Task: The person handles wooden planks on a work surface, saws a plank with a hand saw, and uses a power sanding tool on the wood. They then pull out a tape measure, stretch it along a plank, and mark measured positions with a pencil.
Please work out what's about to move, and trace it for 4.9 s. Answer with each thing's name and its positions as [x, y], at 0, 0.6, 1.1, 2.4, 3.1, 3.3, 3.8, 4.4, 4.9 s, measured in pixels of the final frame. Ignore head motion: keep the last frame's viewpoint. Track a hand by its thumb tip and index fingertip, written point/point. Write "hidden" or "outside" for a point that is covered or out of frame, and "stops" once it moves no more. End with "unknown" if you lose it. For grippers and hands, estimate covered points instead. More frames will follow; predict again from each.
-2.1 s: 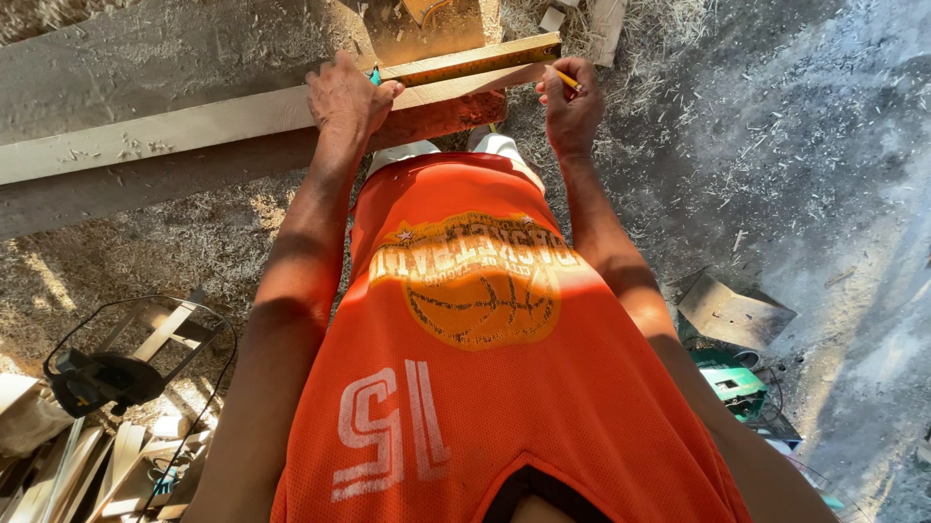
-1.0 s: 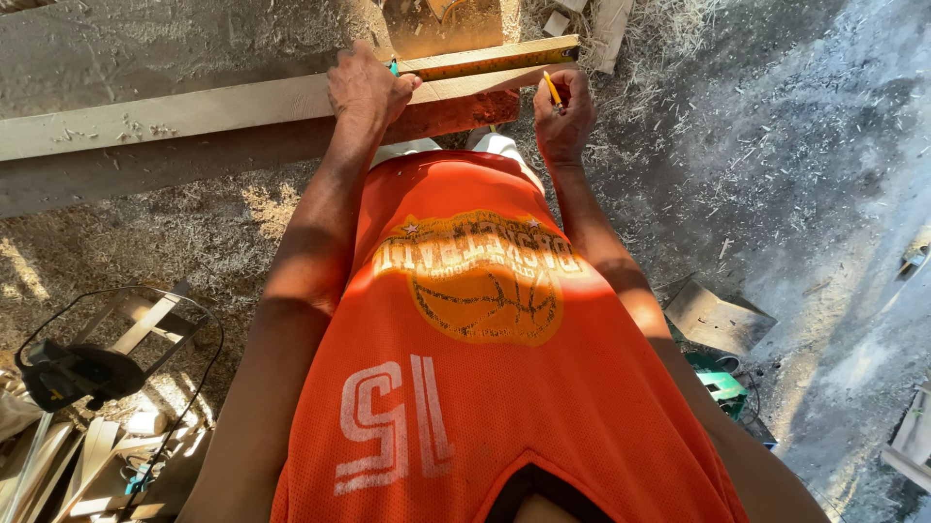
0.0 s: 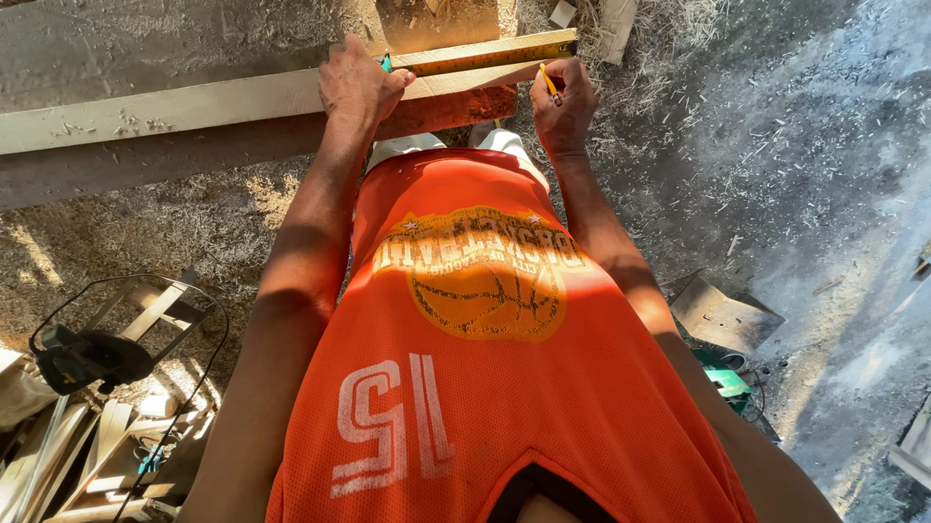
teal and black tape measure with yellow blade: [386, 64] [384, 67] [382, 68] outside outside outside outside outside outside
yellow pencil: [550, 83] [550, 85] [533, 102] [96, 133] outside outside outside outside outside
left hand: [413, 76]/[357, 54] [411, 79]/[356, 58] [401, 80]/[350, 54] [16, 119]/outside outside outside outside outside outside
right hand: [542, 72]/[550, 77] [540, 74]/[550, 79] [524, 95]/[533, 95] [87, 129]/[87, 124] outside outside outside outside outside

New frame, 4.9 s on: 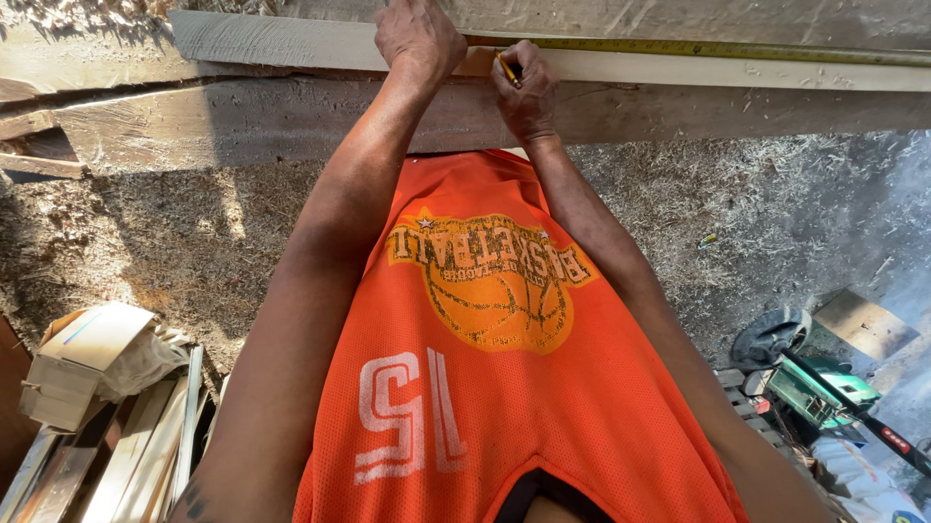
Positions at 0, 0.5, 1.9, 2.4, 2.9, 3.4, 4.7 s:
yellow pencil: [508, 70] [543, 75] [559, 73] [572, 74] stops
left hand: [446, 32]/[422, 9] [475, 50]/outside [474, 45]/[438, 11] [479, 46]/[436, 5] [477, 48]/[432, 4] [473, 46]/outside [470, 44]/[428, 18]
right hand: [494, 51]/[502, 58] [530, 63]/[542, 66] [550, 56]/[560, 62] [560, 59]/[571, 65] stops

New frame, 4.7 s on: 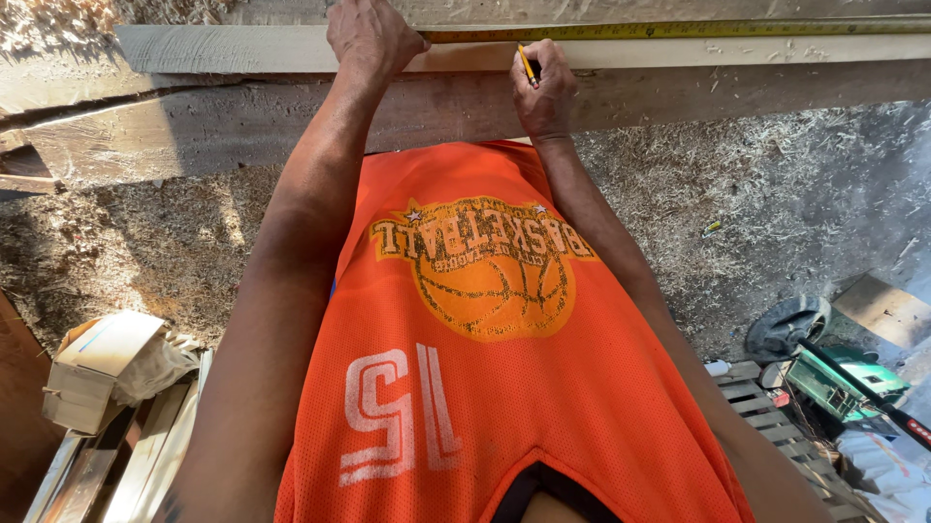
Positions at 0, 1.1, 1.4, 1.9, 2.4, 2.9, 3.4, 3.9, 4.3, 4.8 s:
teal and black tape measure with yellow blade: [412, 33] [482, 21] [482, 21] [488, 23] [492, 23] [494, 26] [474, 35] [467, 32] [460, 31] [458, 29]
left hand: [424, 41]/[380, 17] [503, 29]/[461, 21] [507, 24]/[465, 30] [515, 32]/[473, 23] [519, 33]/[479, 19] [521, 37]/[477, 19] [496, 47]/[457, 35] [488, 45]/[448, 25] [481, 43]/[444, 25] [479, 41]/[443, 21]
right hand: [518, 54]/[529, 58] [595, 85]/[586, 84] [637, 45]/[620, 66] [656, 25]/[651, 31] [655, 19]/[655, 29] [659, 21]/[657, 35] [627, 41]/[628, 47] [621, 35]/[619, 44] [613, 42]/[613, 44] [610, 38]/[607, 44]

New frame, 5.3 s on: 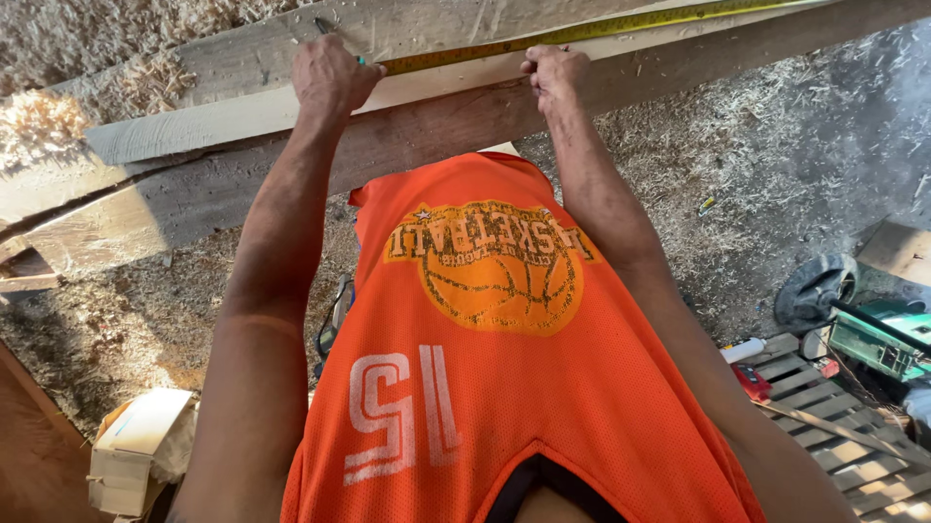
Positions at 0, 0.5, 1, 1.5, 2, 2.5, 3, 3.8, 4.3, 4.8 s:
teal and black tape measure with yellow blade: [359, 62] [388, 68] [388, 68] [389, 66] [387, 63] [344, 72] [326, 73] [327, 77] [333, 78] [339, 76]
left hand: [386, 66]/[350, 63] [406, 75]/[377, 79] [410, 74]/[378, 80] [414, 73]/[377, 74] [408, 68]/[372, 69] [370, 77]/[329, 70] [356, 75]/[310, 70] [358, 82]/[312, 82] [360, 84]/[316, 82] [366, 84]/[327, 84]
right hand: [529, 46]/[526, 47] [534, 37]/[534, 56] [535, 37]/[534, 52] [535, 41]/[534, 57] [543, 48]/[537, 48] [541, 44]/[530, 52] [543, 48]/[535, 50] [541, 44]/[532, 50] [542, 45]/[535, 52] [547, 41]/[541, 49]

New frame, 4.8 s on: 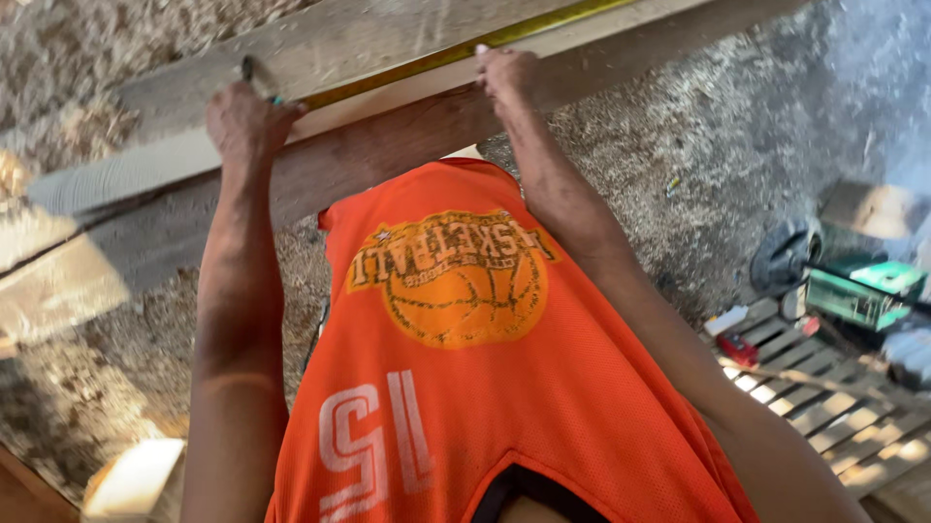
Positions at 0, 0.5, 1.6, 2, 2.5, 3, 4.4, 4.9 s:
left hand: [306, 105]/[265, 110] [304, 113]/[264, 119] [311, 113]/[274, 120] [314, 110]/[270, 108] [312, 103]/[277, 100] [313, 103]/[271, 91] [304, 108]/[251, 93] [309, 104]/[255, 91]

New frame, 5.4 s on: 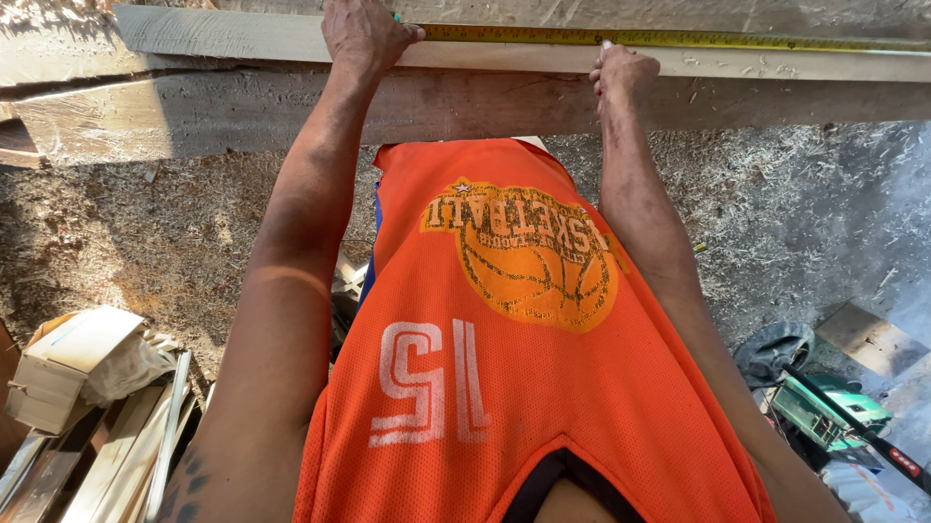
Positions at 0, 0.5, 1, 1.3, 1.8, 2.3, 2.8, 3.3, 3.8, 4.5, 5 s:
teal and black tape measure with yellow blade: [396, 19] [397, 18] [408, 18] [411, 15] [409, 17] [424, 18] [440, 20] [456, 56] [525, 85] [554, 145] [576, 149]
long pale wooden plank: [545, 57] [545, 57] [545, 57] [545, 57] [545, 57] [545, 57] [545, 57] [545, 57] [545, 57] [502, 54] [512, 88]
left hand: [425, 28]/outside [428, 26]/[385, 6] [441, 25]/[399, 17] [445, 17]/[402, 14] [442, 22]/[402, 6] unknown
right hand: [609, 50]/[599, 54] [611, 44]/[600, 51] [612, 47]/[601, 48] [611, 43]/[600, 49] [606, 43]/[597, 48] [599, 32]/[592, 45] [591, 50]/[590, 71] [579, 89]/[576, 84] [523, 115]/[532, 78] [554, 152]/[565, 132] [577, 152]/[578, 142]

